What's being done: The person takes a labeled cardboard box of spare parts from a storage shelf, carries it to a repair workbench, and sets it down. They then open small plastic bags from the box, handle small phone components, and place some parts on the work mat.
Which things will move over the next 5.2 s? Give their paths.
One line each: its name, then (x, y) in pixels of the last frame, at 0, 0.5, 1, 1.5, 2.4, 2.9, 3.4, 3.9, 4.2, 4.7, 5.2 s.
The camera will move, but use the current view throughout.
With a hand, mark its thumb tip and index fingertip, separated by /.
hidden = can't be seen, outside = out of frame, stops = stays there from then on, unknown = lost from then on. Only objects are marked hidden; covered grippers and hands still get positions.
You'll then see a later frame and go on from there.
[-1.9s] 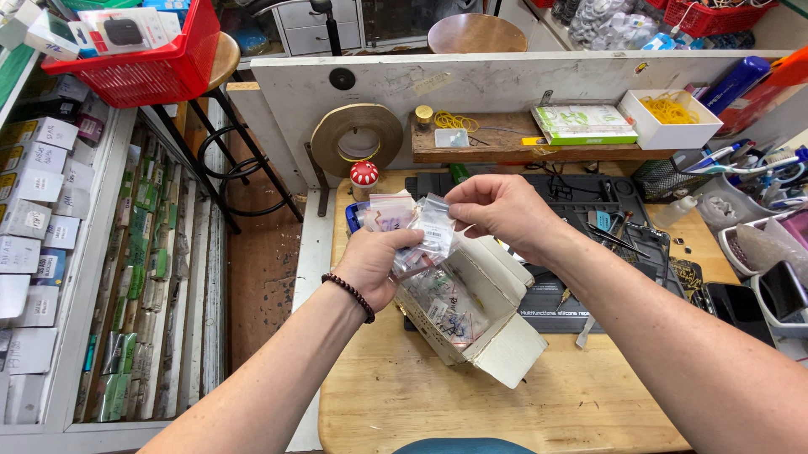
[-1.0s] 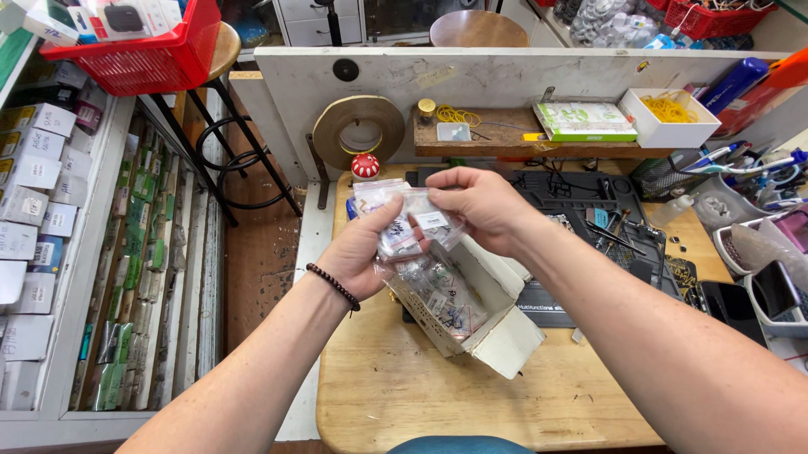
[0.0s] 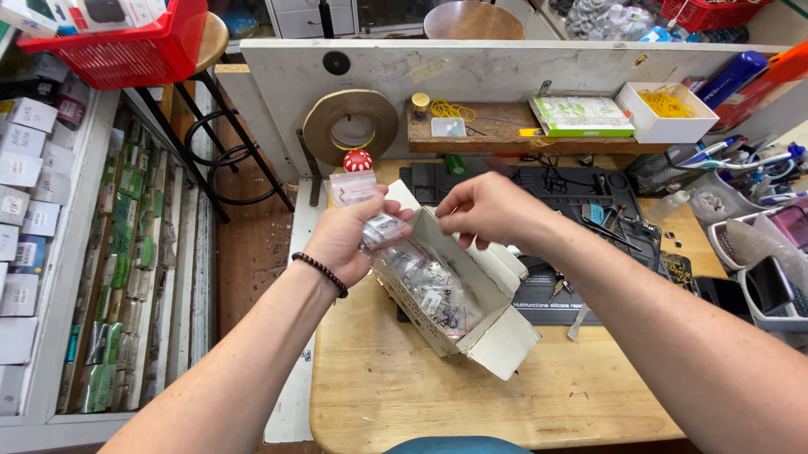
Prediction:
bunch of small zip bags of parts: (367, 209) (369, 211) (395, 227) (393, 231) (390, 223) (380, 215) (382, 212) (381, 207) (386, 217) (401, 226) (401, 223)
small clear bag of dark parts: hidden hidden (443, 230) (462, 187) (415, 213) (409, 207) (413, 205) (411, 198) (416, 212) hidden hidden
small zip bag with white sticker: hidden hidden (420, 259) (429, 227) (450, 204) (461, 192) (474, 198) (456, 196) (439, 196) (426, 221) (408, 232)
left hand: (378, 197)/(384, 190) (385, 198)/(390, 193) (414, 206)/(421, 209) (416, 232)/(426, 221) (397, 199)/(423, 208) (398, 210)/(402, 198) (403, 207)/(402, 191) (400, 203)/(400, 190) (403, 209)/(404, 198) (414, 215)/(425, 200) (415, 202)/(426, 205)
right hand: (445, 226)/(440, 222) (441, 288)/(436, 277) (449, 214)/(452, 215) (474, 181)/(478, 179) (444, 226)/(443, 225) (475, 194)/(475, 194) (484, 196)/(481, 189) (470, 200)/(474, 174) (464, 193)/(460, 185) (443, 215)/(438, 201) (418, 217)/(424, 216)

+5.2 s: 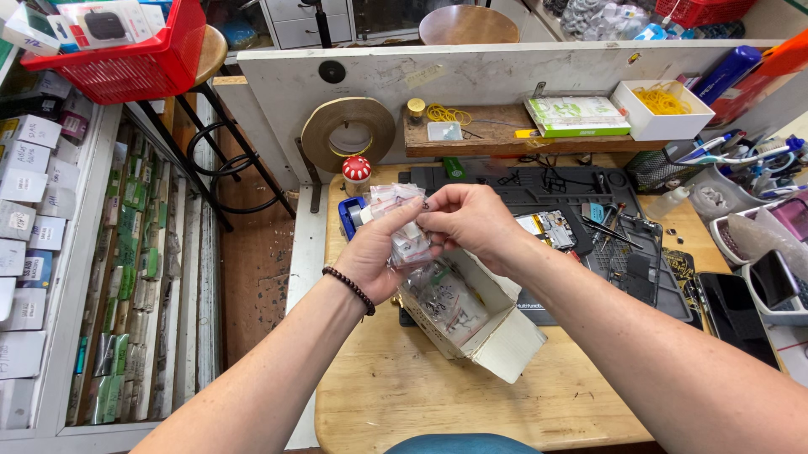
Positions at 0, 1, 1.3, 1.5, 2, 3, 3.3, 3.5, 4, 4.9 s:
bunch of small zip bags of parts: (400, 224) (381, 221) (399, 233) (393, 224) (393, 222) (374, 205) (376, 202) (375, 200) (398, 214) (372, 220)
small clear bag of metal parts: (436, 293) (435, 267) (426, 230) (420, 213) (428, 230) (403, 227) (404, 227) (407, 224) (419, 223) hidden
left hand: (413, 203)/(425, 205) (396, 214)/(402, 211) (432, 235)/(433, 228) (420, 227)/(422, 219) (413, 211)/(423, 205) (392, 196)/(402, 190) (394, 191)/(404, 185) (393, 195)/(395, 184) (402, 190)/(425, 194) (390, 212)/(394, 205)
right hand: (417, 217)/(424, 217) (445, 257)/(445, 258) (433, 227)/(427, 222) (439, 209)/(425, 191) (442, 220)/(424, 204) (438, 239)/(431, 234) (439, 242)/(435, 236) (445, 233)/(440, 228) (430, 200)/(430, 193) (446, 257)/(440, 255)

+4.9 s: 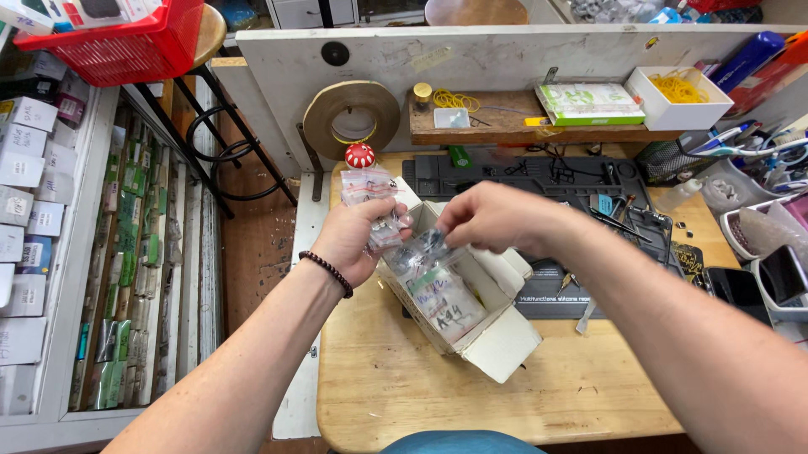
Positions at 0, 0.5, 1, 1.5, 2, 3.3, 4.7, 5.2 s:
bunch of small zip bags of parts: (374, 206) (407, 213) (396, 202) (412, 216) (401, 217) (364, 208) (392, 188) (383, 198)
small clear bag of silver connectors: (419, 251) (425, 224) (426, 198) (421, 226) (409, 241) hidden hidden hidden
white pouch with green stripe: (441, 295) (441, 295) (441, 295) (441, 295) (441, 295) (441, 295) (433, 235) (463, 182)
left hand: (392, 198)/(396, 191) (424, 194)/(433, 196) (420, 196)/(427, 189) (421, 189)/(438, 201) (420, 205)/(429, 207) (377, 208)/(384, 206) (412, 188)/(422, 180) (401, 185)/(413, 181)
right hand: (449, 245)/(443, 243) (438, 217)/(431, 208) (449, 193)/(445, 176) (443, 193)/(438, 181) (426, 197)/(423, 177) (435, 209)/(438, 187) (449, 210)/(449, 211) (487, 160)/(479, 158)

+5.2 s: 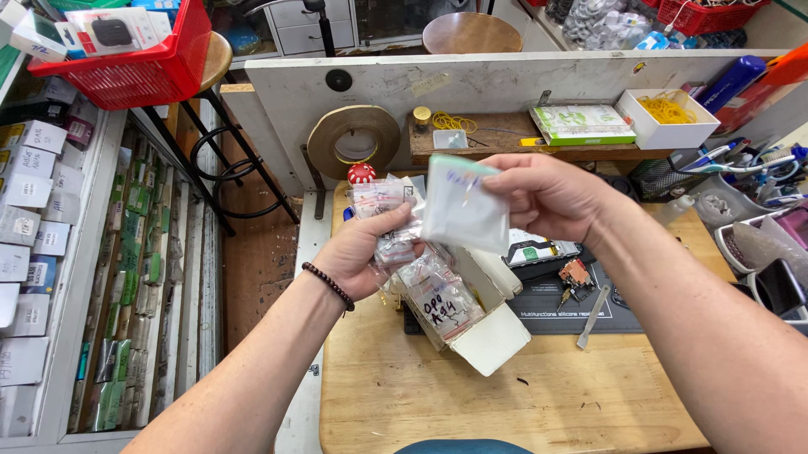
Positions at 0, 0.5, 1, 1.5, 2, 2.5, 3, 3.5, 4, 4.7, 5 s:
bunch of small zip bags of parts: (385, 217) (370, 221) (382, 205) (381, 204) (374, 211) (404, 204) (423, 204) (426, 201) (423, 202) (396, 201) (373, 205)
white pouch with green stripe: (466, 204) (445, 154) (435, 198) (433, 201) (431, 214) (487, 211) (520, 206) (530, 202) (524, 205) (491, 188) (458, 189)
small clear zip bag with red seal line: hidden hidden (436, 193) (432, 196) (452, 199) (618, 245) (579, 249) (576, 248) (575, 250) (539, 197) (529, 207)
left hand: (403, 205)/(415, 200) (383, 198)/(394, 204) (414, 203)/(423, 190) (413, 206)/(416, 188) (404, 214)/(406, 201) (433, 211)/(435, 199) (452, 213)/(453, 205) (457, 209)/(458, 201) (452, 210)/(455, 203) (428, 201)/(428, 190) (404, 204)/(408, 194)
right hand: (487, 180)/(480, 178) (481, 159)/(475, 146) (462, 230)/(446, 214) (455, 204)/(449, 199) (459, 219)/(460, 221) (650, 214)/(630, 228) (597, 244)/(592, 240) (599, 240)/(593, 238) (598, 243)/(592, 243) (551, 195)/(550, 190) (535, 193)/(527, 192)

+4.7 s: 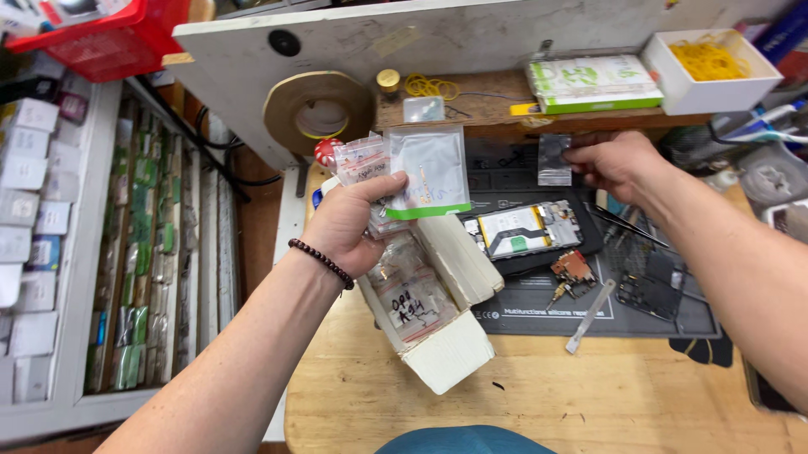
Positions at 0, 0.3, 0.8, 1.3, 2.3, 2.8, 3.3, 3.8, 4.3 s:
bunch of small zip bags of parts: (364, 174) (337, 180) (351, 178) (341, 183) stops
white pouch with green stripe: (425, 172) (400, 176) (415, 177) (404, 183) stops
small clear zip bag with red seal line: (554, 160) (541, 171) (572, 183) (559, 184) (547, 181) (543, 194) stops
left hand: (399, 174)/(403, 160) (371, 178)/(380, 165) (386, 179)/(394, 167) (376, 185)/(385, 174) stops
right hand: (568, 157)/(568, 151) (548, 156)/(540, 154) (563, 169)/(554, 171) (564, 171)/(555, 156) (550, 170)/(542, 159) (545, 182)/(535, 173) (546, 183)/(536, 174) (541, 185)/(533, 177) (540, 187)/(533, 178)

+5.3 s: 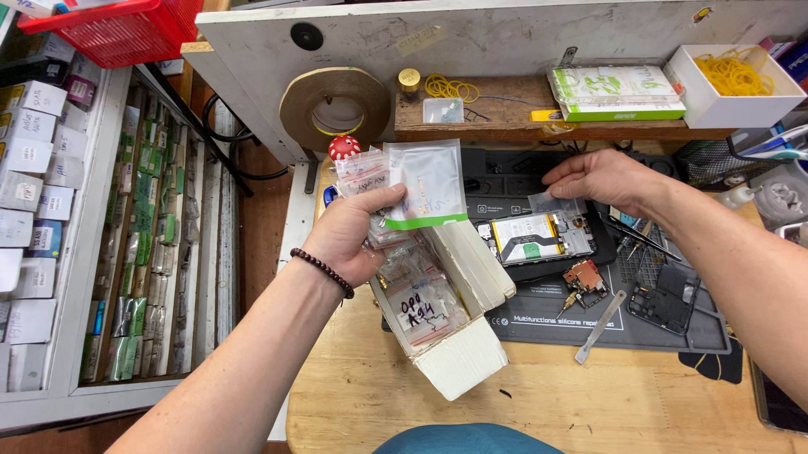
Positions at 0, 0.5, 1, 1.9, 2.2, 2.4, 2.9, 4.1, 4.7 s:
bunch of small zip bags of parts: (364, 183) (381, 182) (394, 197) (399, 199) (383, 193) (372, 190) (386, 195) (369, 183) (372, 194)
white pouch with green stripe: (424, 184) (444, 186) (489, 160) (409, 208) (395, 202) (385, 200) (394, 201) (386, 200) (385, 209)
small clear zip bag with red seal line: (554, 204) (545, 151) (503, 156) hidden hidden hidden hidden hidden hidden
clear zip bag marked OPO A94: (418, 305) (418, 305) (418, 305) (418, 305) (421, 291) (417, 255) (435, 192) (371, 171) (369, 189)
left hand: (397, 186)/(407, 176) (413, 188)/(422, 177) (415, 173)/(426, 182) (402, 191)/(423, 185) (388, 189)/(413, 177) (372, 188)/(397, 177) (390, 194)/(426, 186) (377, 177)/(392, 163) (379, 188)/(391, 176)
right hand: (555, 194)/(546, 185) (566, 150)/(558, 136) (509, 163)/(511, 167) (449, 313)/(447, 283) (451, 284)/(450, 271) (467, 257)/(463, 235) (484, 203)/(478, 171) (444, 218)/(443, 212) (457, 252)/(451, 236)

